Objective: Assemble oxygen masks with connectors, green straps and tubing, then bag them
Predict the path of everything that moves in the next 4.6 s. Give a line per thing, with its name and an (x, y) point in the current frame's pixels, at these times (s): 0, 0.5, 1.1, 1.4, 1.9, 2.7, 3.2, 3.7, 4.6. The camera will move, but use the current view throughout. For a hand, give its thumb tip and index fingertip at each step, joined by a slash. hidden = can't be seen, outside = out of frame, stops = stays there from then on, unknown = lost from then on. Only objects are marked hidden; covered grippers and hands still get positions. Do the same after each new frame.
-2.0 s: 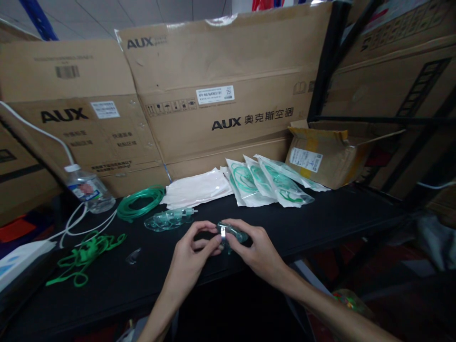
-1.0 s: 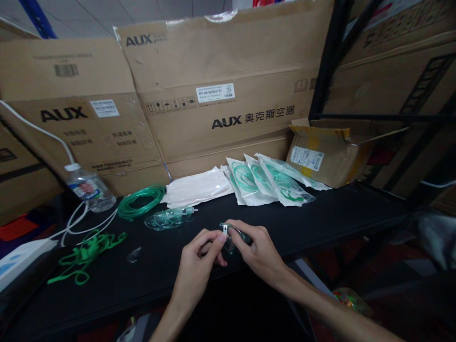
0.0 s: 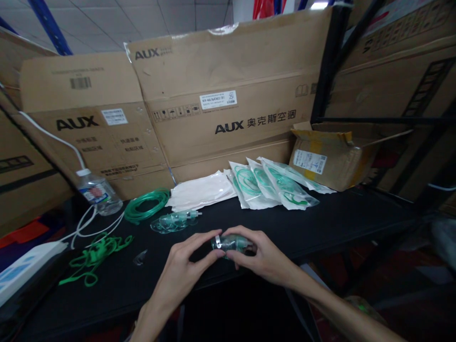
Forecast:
clear green oxygen mask: (234, 244) (231, 247) (234, 247) (233, 252) (232, 257) (231, 257) (231, 258) (231, 257) (229, 240)
small metal nose clip: (218, 242) (217, 246) (219, 246) (217, 251) (216, 255) (146, 257) (143, 256) hidden hidden
left hand: (221, 250)/(223, 233) (223, 254)/(225, 238) (222, 255)/(226, 240) (222, 260)/(226, 242) (222, 263)/(223, 246) (158, 261)/(156, 240) (145, 261)/(144, 240) (109, 258)/(112, 242) (219, 238)/(224, 241)
right hand: (227, 255)/(220, 242) (228, 255)/(222, 248) (227, 254)/(224, 252) (227, 259)/(222, 255) (227, 265)/(220, 256) (228, 264)/(224, 259) (228, 263)/(223, 257) (228, 263)/(224, 256) (228, 248)/(219, 230)

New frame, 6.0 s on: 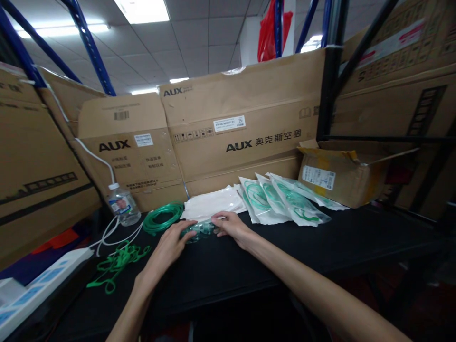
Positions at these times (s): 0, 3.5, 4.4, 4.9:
white and clear packaging pouch: (315, 195) (315, 195) (296, 171) (269, 177)
coiled green tubing: hidden hidden (300, 170) (273, 178)
right hand: (211, 218)/(210, 219) (242, 257)/(239, 264) (325, 176)/(320, 171) unknown

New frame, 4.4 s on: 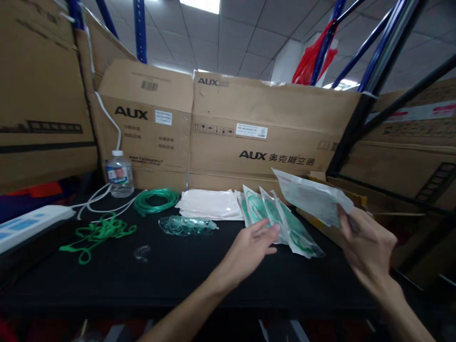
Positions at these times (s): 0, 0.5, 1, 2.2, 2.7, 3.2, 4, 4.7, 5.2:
white and clear packaging pouch: (312, 198) (285, 195) (256, 193) (249, 188) (246, 191) (215, 178) (213, 201) stops
coiled green tubing: (313, 198) (285, 197) (257, 197) (252, 198) (252, 206) (277, 241) (282, 265) (276, 270) (269, 273)
clear green oxygen mask: hidden hidden (243, 169) (244, 171) (242, 174) (251, 213) (251, 233) (244, 239) (237, 243)
green elastic strap: hidden hidden (243, 191) (240, 191) (239, 193) (243, 239) (247, 259) (242, 266) (236, 271)

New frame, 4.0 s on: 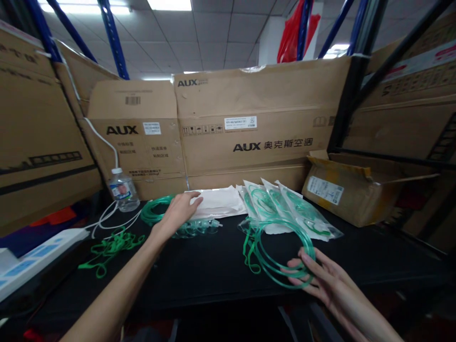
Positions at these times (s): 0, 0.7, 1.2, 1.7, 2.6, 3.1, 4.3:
coiled green tubing: (285, 253) (279, 257) (271, 261) (256, 250) (244, 262) (243, 260) (249, 259)
clear green oxygen mask: (251, 226) (244, 232) (238, 237) (224, 243) (214, 249) (211, 247) (202, 239)
green elastic strap: (250, 252) (246, 260) (240, 266) (246, 292) (235, 294) (231, 293) (218, 284)
left hand: (204, 198)/(202, 196) (231, 209)/(230, 203) (233, 221)/(237, 214) (228, 248)/(227, 236) (221, 246)/(221, 245) (221, 245)/(219, 242) (212, 232)/(207, 230)
right hand: (298, 253)/(297, 254) (292, 256)/(292, 258) (283, 256)/(284, 266) (260, 236)/(264, 237) (230, 239)/(221, 243) (231, 239)/(223, 245) (229, 235)/(225, 236)

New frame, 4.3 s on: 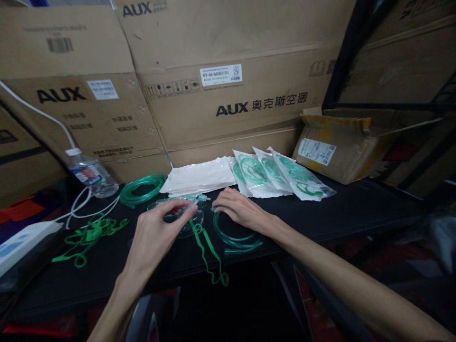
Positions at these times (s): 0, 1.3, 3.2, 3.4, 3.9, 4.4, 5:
coiled green tubing: (237, 229) (243, 227) (137, 188) (141, 188) stops
clear green oxygen mask: (184, 217) (181, 232) (181, 232) (181, 232) (183, 235) (197, 228) (202, 220)
green elastic strap: (209, 255) (213, 265) (213, 265) (213, 265) (212, 263) (204, 265) (202, 264)
left hand: (193, 209)/(190, 207) (227, 217)/(231, 201) (112, 174)/(105, 176) (133, 185)/(137, 185) (185, 241)/(182, 226) (183, 232)/(183, 232) (207, 234)/(208, 237)
right hand: (215, 209)/(212, 210) (255, 260)/(241, 235) (153, 184)/(149, 187) (174, 211)/(173, 214) (191, 231)/(180, 220) (205, 223)/(196, 214) (210, 226)/(207, 211)

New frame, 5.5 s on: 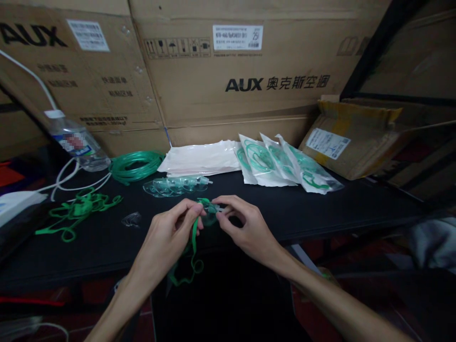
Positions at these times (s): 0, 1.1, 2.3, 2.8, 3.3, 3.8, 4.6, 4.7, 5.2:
clear green oxygen mask: (207, 211) (219, 207) (217, 209) (230, 202) (227, 201) (225, 201) (236, 196) (235, 199) (229, 208)
green elastic strap: (192, 249) (212, 232) (201, 234) (218, 230) (70, 212) (86, 208) hidden hidden hidden
left hand: (202, 208)/(202, 221) (228, 246)/(219, 278) (212, 222)/(216, 231) (213, 243)/(216, 253) (56, 183)/(69, 194) (83, 177)/(78, 176) (235, 218)/(236, 208) (228, 204)/(231, 207) (220, 203)/(219, 219)
right hand: (218, 216)/(210, 205) (229, 203)/(218, 199) (221, 221)/(218, 200) (223, 211)/(230, 192) (221, 210)/(230, 190) (220, 211)/(226, 190) (236, 203)/(241, 192) (231, 209)/(237, 189) (228, 222)/(225, 203)

